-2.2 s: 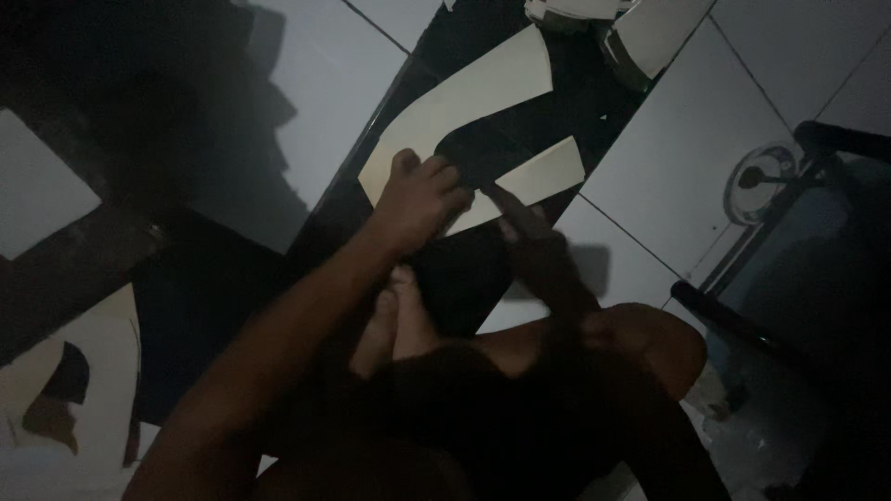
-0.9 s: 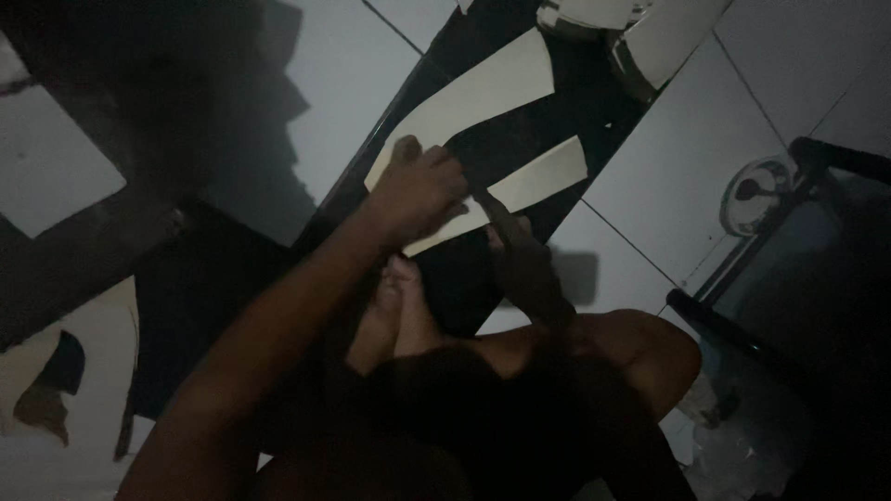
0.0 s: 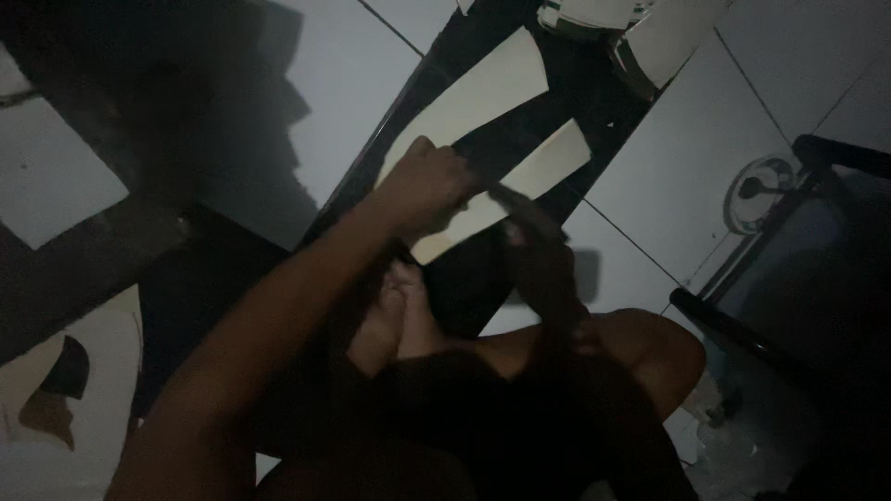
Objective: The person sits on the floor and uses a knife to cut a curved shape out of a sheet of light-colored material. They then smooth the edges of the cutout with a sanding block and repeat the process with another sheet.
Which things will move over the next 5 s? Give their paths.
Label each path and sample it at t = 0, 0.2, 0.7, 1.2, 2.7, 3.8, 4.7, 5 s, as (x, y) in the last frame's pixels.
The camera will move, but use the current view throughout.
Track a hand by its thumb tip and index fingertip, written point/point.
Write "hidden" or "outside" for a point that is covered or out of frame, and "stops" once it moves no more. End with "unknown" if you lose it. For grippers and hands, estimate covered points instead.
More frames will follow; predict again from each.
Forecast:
cream U-shaped shoe upper with lining: (425, 160) (448, 174) (467, 206) (466, 221) (467, 206) (465, 202) (459, 211) (469, 205)
small metal cobbler's hammer: (526, 213) (547, 202) (535, 207) (522, 212) (508, 188) (498, 198) (488, 208) (502, 205)
left hand: (462, 207)/(463, 197) (493, 203)/(488, 194) (485, 208)/(484, 206) (475, 206)/(485, 194) (455, 192)/(460, 186) (445, 196)/(449, 191) (440, 202)/(440, 190) (440, 203)/(447, 192)
right hand: (512, 224)/(503, 203) (528, 222)/(522, 198) (522, 226)/(524, 212) (513, 229)/(516, 212) (501, 205)/(496, 196) (494, 215)/(490, 201) (481, 226)/(481, 212) (497, 232)/(491, 217)

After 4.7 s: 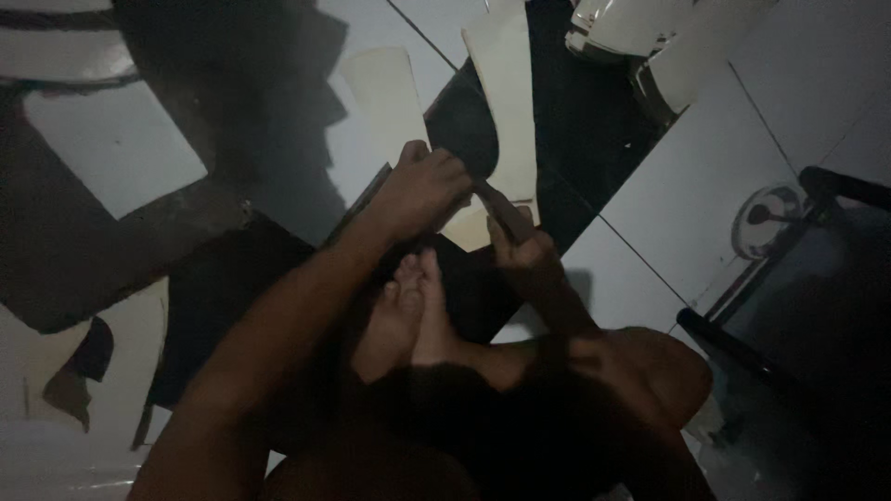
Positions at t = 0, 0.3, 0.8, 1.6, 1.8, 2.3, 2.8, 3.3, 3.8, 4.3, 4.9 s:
cream U-shaped shoe upper with lining: (476, 213) (486, 208) (499, 196) (507, 197) (509, 194) (515, 191) (516, 188) (521, 188) (524, 193) (529, 187) (565, 168)
small metal cobbler's hammer: (504, 212) (517, 210) (519, 202) (516, 212) (534, 208) (515, 220) (526, 216) (534, 210) (498, 226) (519, 211) (549, 234)
left hand: (457, 203)/(459, 192) (458, 204)/(465, 194) (469, 205)/(477, 197) (463, 207)/(466, 195) (463, 206)/(467, 200) (463, 208)/(468, 190) (453, 206)/(465, 199) (449, 198)/(458, 194) (446, 202)/(455, 187) (445, 204)/(447, 192) (504, 218)/(502, 200)
right hand: (496, 229)/(496, 216) (511, 236)/(505, 220) (514, 224)/(515, 212) (516, 228)/(516, 221) (515, 222)/(520, 215) (507, 237)/(505, 226) (500, 231)/(503, 219) (505, 235)/(508, 224) (490, 237)/(489, 214) (494, 233)/(494, 215) (542, 242)/(545, 225)

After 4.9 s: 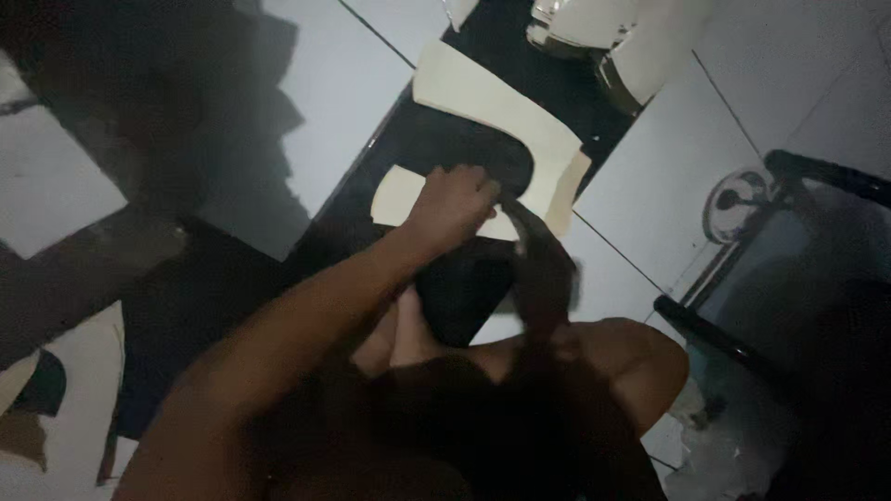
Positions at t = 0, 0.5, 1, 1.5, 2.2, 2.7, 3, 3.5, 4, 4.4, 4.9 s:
small metal cobbler's hammer: (535, 232) (612, 223) (573, 213) (584, 216) (571, 210) (535, 218) (518, 222) (484, 223) (475, 224) (468, 212) (457, 216)
left hand: (490, 217)/(488, 200) (482, 208)/(488, 203) (476, 210)/(488, 202) (479, 207)/(483, 200) (466, 208)/(473, 203) (452, 205)/(455, 192) (450, 205)/(457, 196) (447, 204)/(450, 190) (432, 201)/(429, 190) (421, 197)/(423, 184) (413, 195)/(418, 187)
right hand: (529, 241)/(531, 223) (535, 228)/(535, 209) (527, 227)/(526, 234) (526, 231)/(521, 207) (517, 229)/(510, 201) (506, 235)/(504, 215) (499, 237)/(499, 223) (480, 234)/(481, 217) (483, 235)/(481, 219) (485, 235)/(479, 218) (467, 230)/(467, 218)

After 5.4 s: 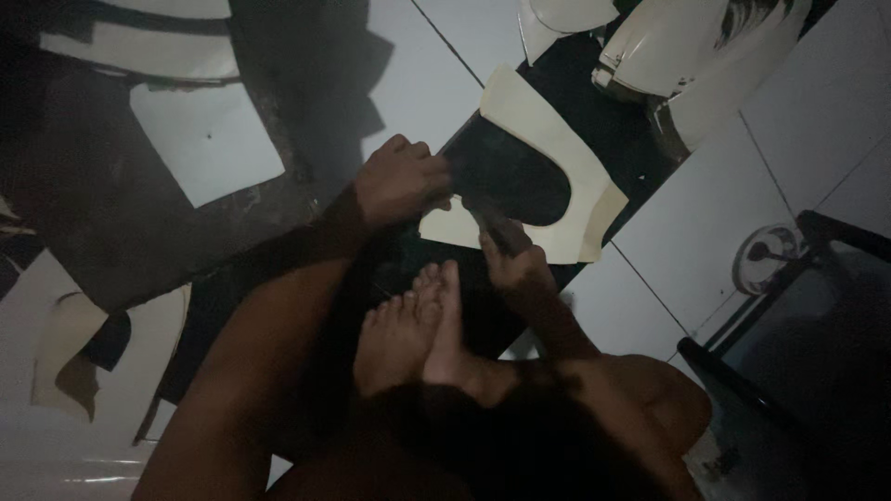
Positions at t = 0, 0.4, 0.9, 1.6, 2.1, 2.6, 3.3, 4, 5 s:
cream U-shaped shoe upper with lining: (585, 199) (586, 200) (587, 201) (587, 204) (584, 188) (588, 197) (613, 254) (569, 303) (503, 182)
small metal cobbler's hammer: (497, 225) (495, 222) (484, 219) (483, 219) (625, 266) (634, 267) stops
left hand: (443, 208)/(440, 194) (442, 204)/(441, 193) (439, 218)/(431, 199) (442, 220)/(426, 187) (498, 248)/(514, 214) (489, 235)/(494, 216) (559, 209)/(571, 111) (537, 355)/(554, 299) (470, 191)/(450, 201)
right hand: (490, 245)/(487, 229) (479, 234)/(482, 222) (476, 231)/(482, 217) (474, 233)/(482, 220) (602, 274)/(607, 280) (582, 262)/(562, 276) (654, 276)/(645, 267) (605, 311)/(607, 282) (538, 219)/(538, 220)

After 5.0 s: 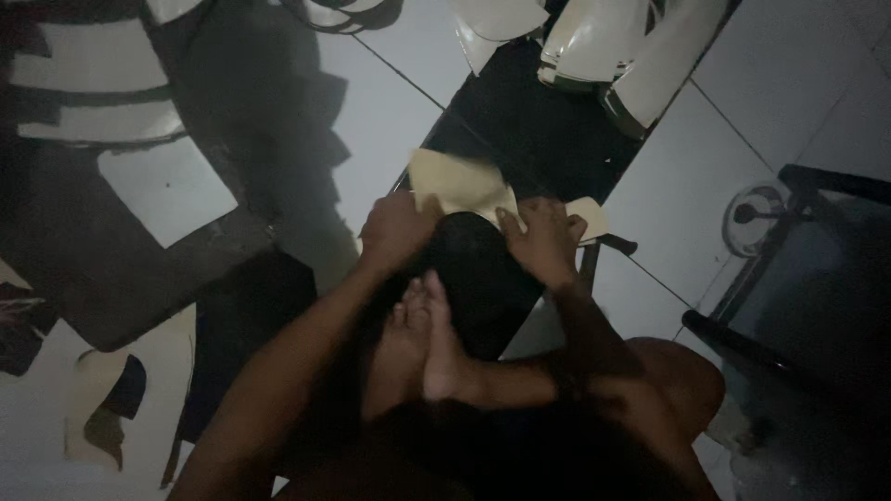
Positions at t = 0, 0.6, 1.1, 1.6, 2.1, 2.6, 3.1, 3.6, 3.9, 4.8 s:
cream U-shaped shoe upper with lining: (466, 192) (459, 189) (419, 200) (401, 205) (402, 203) (394, 208) (391, 211) (378, 212) (372, 215) (367, 224)
left hand: (433, 204)/(419, 217) (461, 213)/(453, 212) (427, 200)/(419, 192) (445, 206)/(439, 202) (447, 201)/(445, 200) (450, 216)/(440, 201) (449, 217)/(435, 199) (422, 207)/(415, 201) (418, 201)/(406, 191) (372, 172)/(364, 173)
right hand: (506, 222)/(508, 223) (479, 233)/(483, 219) (477, 241)/(469, 222) (487, 237)/(500, 215) (501, 220)/(506, 209) (501, 227)/(517, 211) (485, 232)/(483, 209) (474, 228)/(470, 221) (442, 221)/(434, 212) (406, 214)/(395, 204)

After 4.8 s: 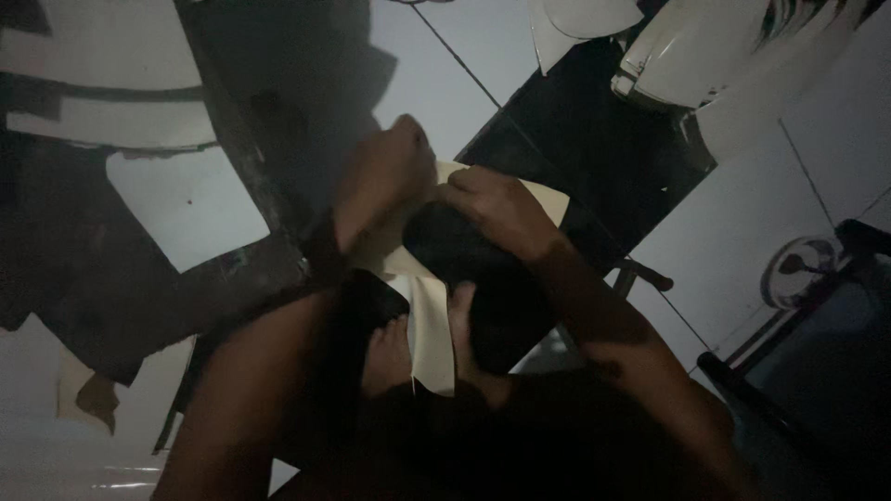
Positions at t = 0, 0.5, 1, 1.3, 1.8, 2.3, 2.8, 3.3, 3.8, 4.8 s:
cream U-shaped shoe upper with lining: (411, 205) (475, 188) (508, 178) (503, 180) (497, 177) (548, 164) (554, 161) (549, 156) (537, 162) (530, 164)
left hand: (426, 150)/(415, 147) (435, 212)/(442, 198) (504, 186)/(484, 173) (495, 181)/(478, 171) (487, 191)/(455, 142) (496, 177)/(503, 161) (516, 159)/(509, 146) (522, 164)/(495, 150) (483, 184)/(484, 170) (452, 200)/(452, 182)
right hand: (455, 200)/(445, 188) (534, 242)/(548, 243) (528, 234)/(531, 230) (525, 209)/(526, 202) (514, 202)/(532, 165) (570, 180)/(575, 164) (552, 196)/(573, 182) (544, 192)/(548, 187) (523, 168)/(523, 158) (515, 157)/(528, 118)

